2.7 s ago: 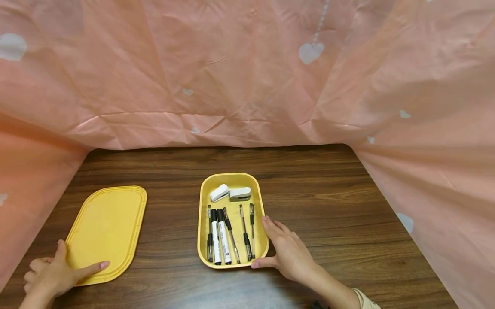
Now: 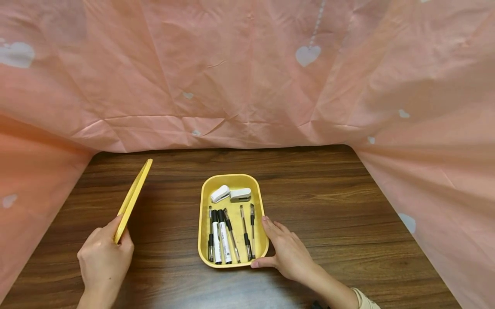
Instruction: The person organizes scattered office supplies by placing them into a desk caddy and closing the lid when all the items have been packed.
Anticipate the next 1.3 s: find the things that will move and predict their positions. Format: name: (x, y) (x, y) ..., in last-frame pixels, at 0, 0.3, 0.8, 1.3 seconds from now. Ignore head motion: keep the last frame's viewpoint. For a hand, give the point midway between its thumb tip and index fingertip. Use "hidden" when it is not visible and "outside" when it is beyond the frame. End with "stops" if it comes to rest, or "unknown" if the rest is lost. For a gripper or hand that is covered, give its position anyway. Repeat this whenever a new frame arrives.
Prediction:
yellow plastic lid: (132, 202) (131, 206) (149, 200) (164, 195)
left hand: (125, 223) (136, 222) (154, 217) (173, 215)

